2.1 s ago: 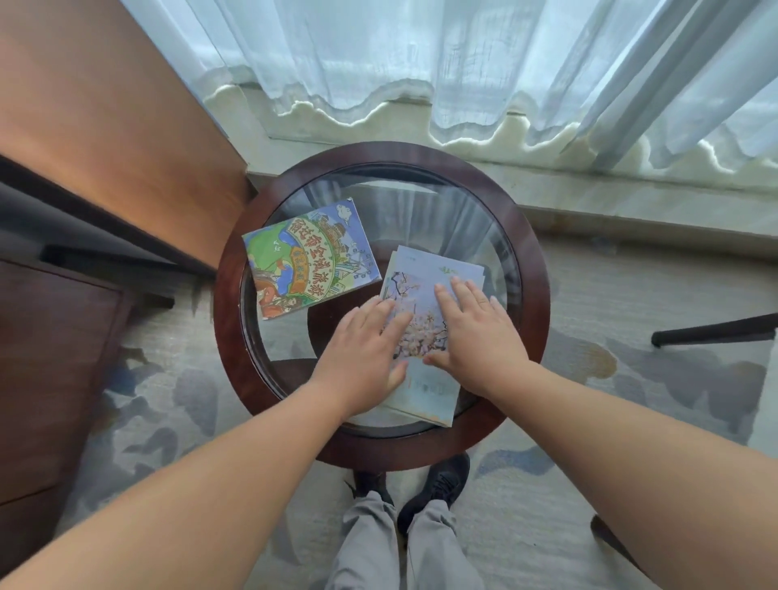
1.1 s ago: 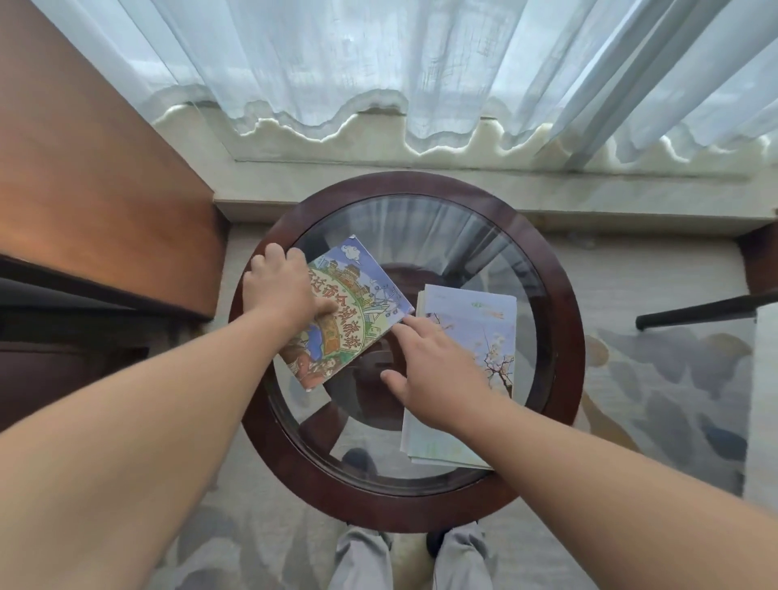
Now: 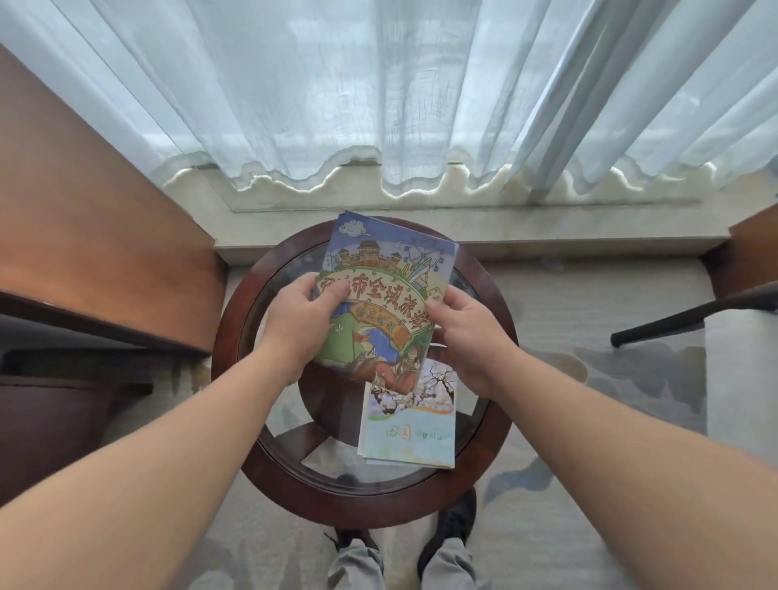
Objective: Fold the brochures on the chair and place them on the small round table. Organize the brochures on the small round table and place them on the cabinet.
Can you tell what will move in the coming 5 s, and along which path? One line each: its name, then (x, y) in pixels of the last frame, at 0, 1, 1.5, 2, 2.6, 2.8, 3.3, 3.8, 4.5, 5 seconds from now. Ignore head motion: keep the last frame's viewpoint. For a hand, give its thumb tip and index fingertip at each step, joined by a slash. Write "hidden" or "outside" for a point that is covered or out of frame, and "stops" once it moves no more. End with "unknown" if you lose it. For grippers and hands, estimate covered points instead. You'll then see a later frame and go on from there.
colorful cartoon map brochure: (381, 302) (410, 387) (416, 366) (263, 332) hidden hidden hidden hidden hidden hidden
stack of blossom-cover brochures: (411, 392) (413, 385) (418, 365) (258, 336) hidden hidden hidden hidden hidden hidden
left hand: (345, 279)/(346, 286) (394, 369)/(366, 379) (394, 355)/(388, 353) (194, 346)/(195, 342) unknown
right hand: (427, 301)/(408, 295) (436, 379)/(450, 367) (441, 350)/(452, 347) (291, 291)/(302, 298) unknown

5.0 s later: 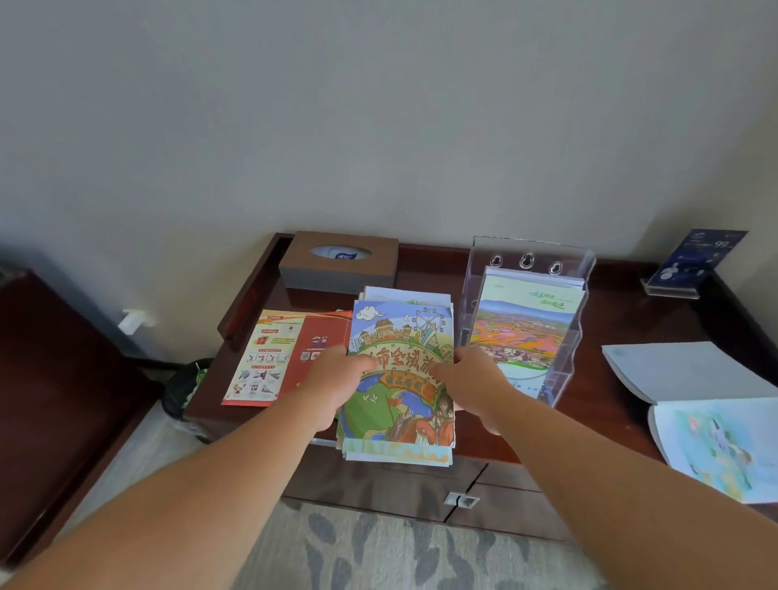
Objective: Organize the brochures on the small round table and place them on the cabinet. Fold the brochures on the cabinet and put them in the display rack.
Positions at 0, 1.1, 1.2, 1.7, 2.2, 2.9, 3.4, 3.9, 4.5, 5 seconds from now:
colorful cartoon map brochure: (399, 370) (377, 360) (376, 358) (385, 365) stops
stack of blossom-cover brochures: (399, 373) (378, 363) (377, 361) (376, 353) hidden hidden hidden hidden hidden hidden
white booklet with teal illustration: (711, 414) (711, 414) (711, 414) (711, 414) (711, 414) (711, 414) (711, 414) (707, 408) (669, 403) (677, 400)
left hand: (379, 359)/(374, 363) (361, 344)/(338, 333) (362, 337)/(340, 322) (396, 337)/(394, 308) (486, 368)/(481, 326) (708, 384)/(710, 353) (731, 404)/(724, 373) (723, 387)/(707, 373) (635, 381)/(626, 377) (723, 388)/(687, 351)
right hand: (434, 366)/(436, 372) (398, 368)/(417, 348) (400, 363)/(417, 343) (406, 332)/(419, 299) (510, 365)/(508, 322) (765, 396)/(766, 372) outside/(775, 390) outside (696, 410)/(697, 370) (697, 433)/(696, 364)

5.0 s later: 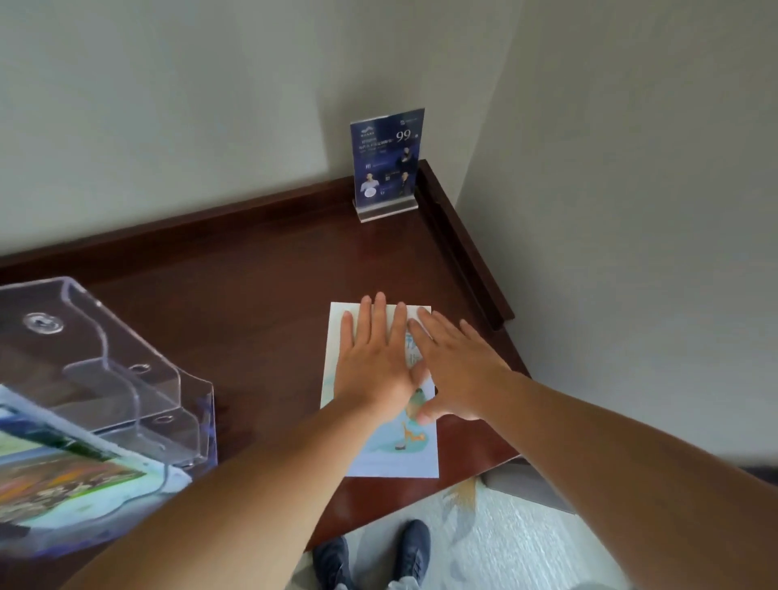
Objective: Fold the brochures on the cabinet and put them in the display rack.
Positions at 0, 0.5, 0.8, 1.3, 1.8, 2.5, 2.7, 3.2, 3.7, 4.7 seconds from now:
white booklet with teal illustration: (381, 389) (381, 389) (381, 389) (381, 389) (380, 384) outside outside outside outside outside
left hand: (424, 350)/(398, 299) (434, 429)/(410, 366) (440, 442)/(408, 361) (398, 435)/(381, 360) (339, 347)/(348, 348) outside outside outside outside outside
right hand: (411, 412)/(407, 315) (413, 410)/(411, 312) (417, 434)/(402, 333) (415, 448)/(399, 339) (396, 446)/(398, 338) (42, 47)/(67, 71) outside outside outside/(13, 242) outside

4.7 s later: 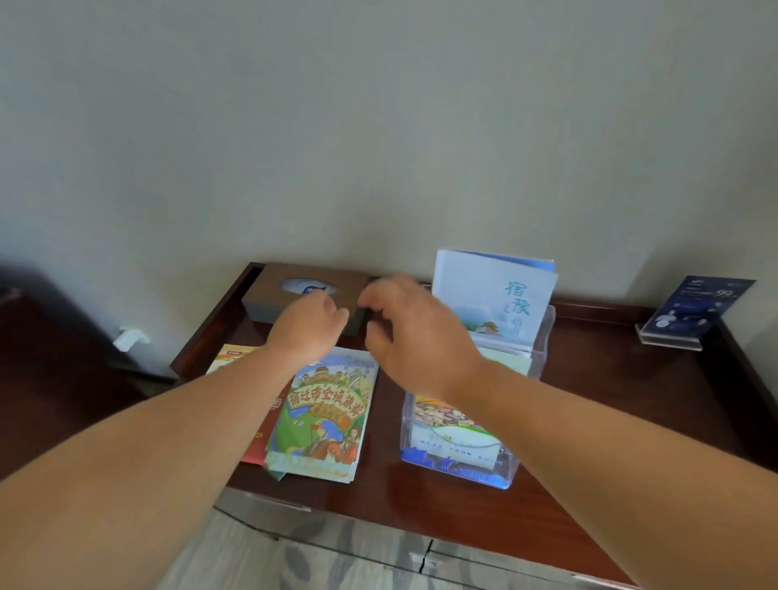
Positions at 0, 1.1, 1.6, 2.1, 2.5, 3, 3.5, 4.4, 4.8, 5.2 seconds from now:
colorful cartoon map brochure: (323, 411) (320, 402) (249, 370) (248, 370) (275, 381) (270, 409) (225, 396) (220, 392) stops
stack of blossom-cover brochures: (323, 416) (323, 416) (323, 416) (323, 416) (323, 416) (323, 416) (323, 416) (335, 413) (325, 336) (316, 349)
left hand: (340, 306)/(330, 320) (300, 395)/(295, 393) (224, 368)/(231, 365) (230, 370)/(232, 364) (265, 385)/(272, 376) (249, 396)/(254, 392) (236, 372)/(237, 358) (314, 389)/(314, 385) (288, 337)/(299, 333) (285, 349)/(301, 334)
right hand: (375, 322)/(364, 304) (344, 423)/(344, 434) (342, 415)/(354, 419) (341, 409)/(369, 416) (332, 401)/(331, 400) (347, 440)/(346, 431) (351, 414)/(366, 418) (352, 424)/(359, 428) (358, 341)/(356, 332) (353, 342)/(353, 344)

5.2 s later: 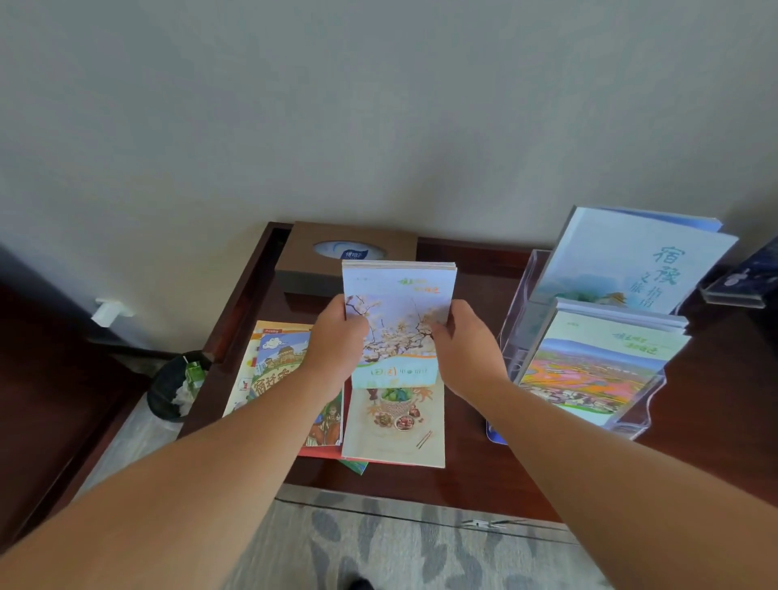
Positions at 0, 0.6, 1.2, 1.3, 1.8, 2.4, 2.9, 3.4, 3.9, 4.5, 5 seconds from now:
stack of blossom-cover brochures: (396, 328) (399, 297) (614, 155) (627, 132) (651, 169) (656, 234) (627, 299) (610, 295) (622, 289) stops
left hand: (357, 330)/(375, 311) (353, 291)/(363, 285) (554, 133)/(558, 131) (573, 108)/(563, 111) (595, 162)/(594, 158) (598, 217)/(609, 217) (572, 269)/(578, 286) (562, 280)/(562, 286) (566, 276)/(550, 287) (555, 295)/(563, 312) (571, 297)/(561, 324)
right hand: (439, 319)/(437, 320) (452, 281)/(452, 290) (743, 124)/(735, 132) (762, 104)/(748, 114) outside (760, 208)/(758, 217) (705, 287)/(696, 299) (685, 304)/(659, 290) (689, 306)/(679, 319) (673, 346)/(661, 345) (683, 348)/(671, 348)

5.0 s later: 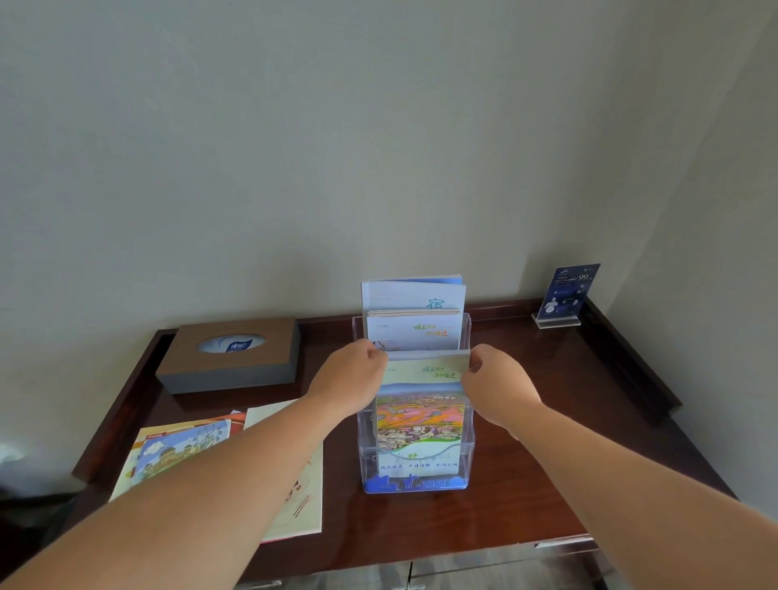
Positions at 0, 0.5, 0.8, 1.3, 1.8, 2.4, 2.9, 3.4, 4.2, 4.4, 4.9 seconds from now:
cream food brochure: (289, 477) (289, 477) (289, 477) (289, 477) (289, 477) (289, 477) (294, 455) (268, 319) (418, 221) (422, 246) (416, 290)
left hand: (374, 348)/(375, 371) (364, 334)/(359, 355) (338, 327)/(332, 353) (241, 393)/(229, 417) (235, 463)/(238, 469) (252, 459)/(251, 457) (259, 442)/(269, 429) (216, 318)/(226, 319) (369, 215)/(372, 196) (376, 238)/(380, 231) (363, 272)/(370, 255)
right hand: (472, 370)/(464, 372) (457, 358)/(452, 339) (468, 325)/(471, 305) (276, 421)/(275, 397) (284, 481)/(297, 457) (284, 489)/(302, 464) (282, 473)/(299, 453) (314, 312)/(304, 311) (471, 218)/(463, 216) (472, 240)/(467, 241) (460, 284)/(459, 271)

